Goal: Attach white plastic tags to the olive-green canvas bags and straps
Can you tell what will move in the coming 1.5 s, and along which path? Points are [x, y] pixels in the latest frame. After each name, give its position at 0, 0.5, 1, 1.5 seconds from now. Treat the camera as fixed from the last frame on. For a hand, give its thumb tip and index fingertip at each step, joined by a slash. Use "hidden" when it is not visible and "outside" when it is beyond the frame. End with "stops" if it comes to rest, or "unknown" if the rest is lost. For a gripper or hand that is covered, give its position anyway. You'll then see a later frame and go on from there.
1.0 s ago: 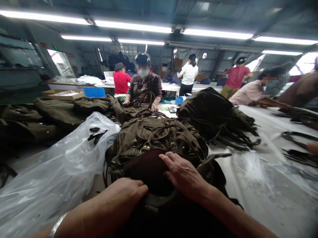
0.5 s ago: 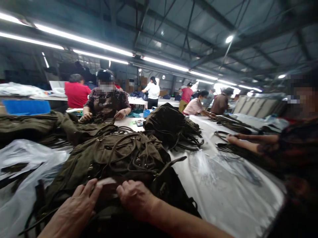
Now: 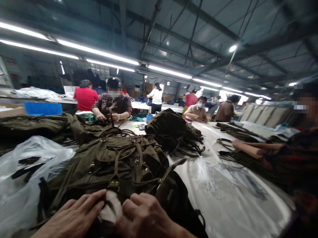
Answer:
olive-green canvas bag: [139, 218] [132, 231] outside outside
left hand: [85, 229]/[106, 200] outside/[98, 236] [89, 218]/[90, 224] [95, 212]/[87, 221]
right hand: [119, 219]/[127, 222] [133, 209]/[133, 215] [131, 210]/[131, 214] [121, 204]/[117, 210]

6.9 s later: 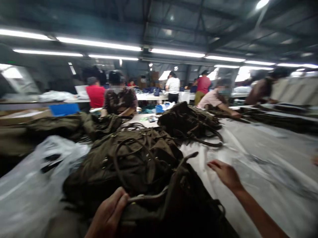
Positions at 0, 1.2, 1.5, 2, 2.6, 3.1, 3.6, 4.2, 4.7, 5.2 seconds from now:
olive-green canvas bag: [161, 215] [139, 232] [146, 224] [146, 209] [161, 196] [148, 208] [137, 237] [136, 237] stops
thin plastic tag fastener: hidden [131, 191] [131, 160] [124, 181] [121, 188] [109, 195] [114, 198] [121, 202] [120, 202] [123, 204]
left hand: [128, 197]/[125, 212] [120, 196]/[118, 212] [119, 200]/[121, 209] [118, 200]/[122, 204] [119, 199]/[126, 201] [122, 208]/[130, 201] [114, 203]/[112, 215] [115, 202]/[113, 214] [117, 199]/[115, 212] [119, 211]/[122, 208]
right hand: [206, 163]/[207, 165] [134, 189]/[135, 196] [130, 158]/[134, 159] [127, 169]/[132, 174] [126, 179]/[120, 177] [99, 193]/[107, 192] [139, 180]/[130, 179] [130, 202]/[126, 207] [127, 204]/[124, 210] [130, 203]/[123, 207]

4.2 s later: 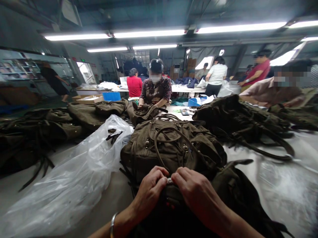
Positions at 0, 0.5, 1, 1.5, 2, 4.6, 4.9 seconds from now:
olive-green canvas bag: [186, 215] [187, 215] [184, 216] [175, 198] [170, 197] [197, 207] [197, 207]
thin plastic tag fastener: [169, 180] [169, 180] [170, 182] hidden hidden [176, 160] [174, 161]
left hand: [166, 178]/[165, 187] [167, 177]/[165, 186] [167, 186]/[170, 186] [170, 193]/[169, 190] [157, 180]/[160, 182] unknown
right hand: [176, 183]/[174, 186] [174, 184]/[172, 187] [176, 185]/[170, 185] [174, 186]/[171, 190] [189, 172]/[186, 173] [178, 162]/[175, 168] [175, 163]/[173, 168]

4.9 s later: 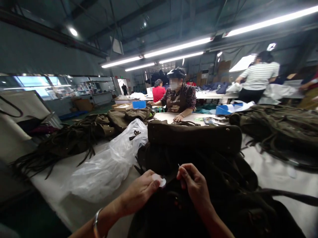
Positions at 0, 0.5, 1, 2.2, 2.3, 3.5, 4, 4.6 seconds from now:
olive-green canvas bag: [194, 215] [185, 218] [191, 211] [191, 212] [190, 213] [191, 209] [187, 212] [190, 199]
thin plastic tag fastener: [179, 167] [174, 169] [180, 167] [174, 171] [171, 173] [167, 184] [165, 184] [171, 176]
small white tag: [159, 180] [120, 182] hidden hidden hidden hidden hidden hidden
left hand: [160, 185]/[164, 191] [124, 179]/[131, 178] [165, 181]/[171, 175] [169, 197]/[167, 187] [168, 199]/[167, 193] [165, 190]/[173, 181] [167, 184]/[167, 187] [169, 172]/[168, 178]
right hand: [179, 168]/[178, 173] [176, 171]/[176, 177] [180, 168]/[179, 174] [176, 171]/[176, 177] [174, 175]/[174, 180] [170, 184]/[172, 190] [167, 186]/[170, 190] [172, 176]/[174, 175]

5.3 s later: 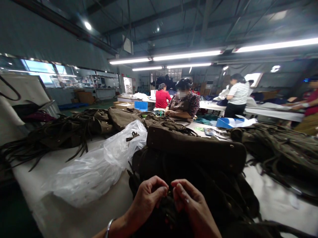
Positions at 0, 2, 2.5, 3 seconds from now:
olive-green canvas bag: [181, 223] [182, 220] [240, 228] outside
left hand: [169, 187]/[167, 190] [171, 192]/[170, 203] unknown
right hand: [177, 184]/[172, 186] [172, 198]/[174, 197] [181, 207]/[180, 199] [172, 195]/[172, 195]

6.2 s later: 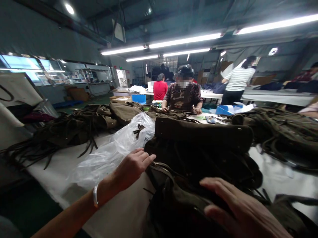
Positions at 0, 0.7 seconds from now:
olive-green canvas bag: [194, 212] [172, 197]
left hand: [145, 162]/[155, 161] [141, 172]/[144, 173]

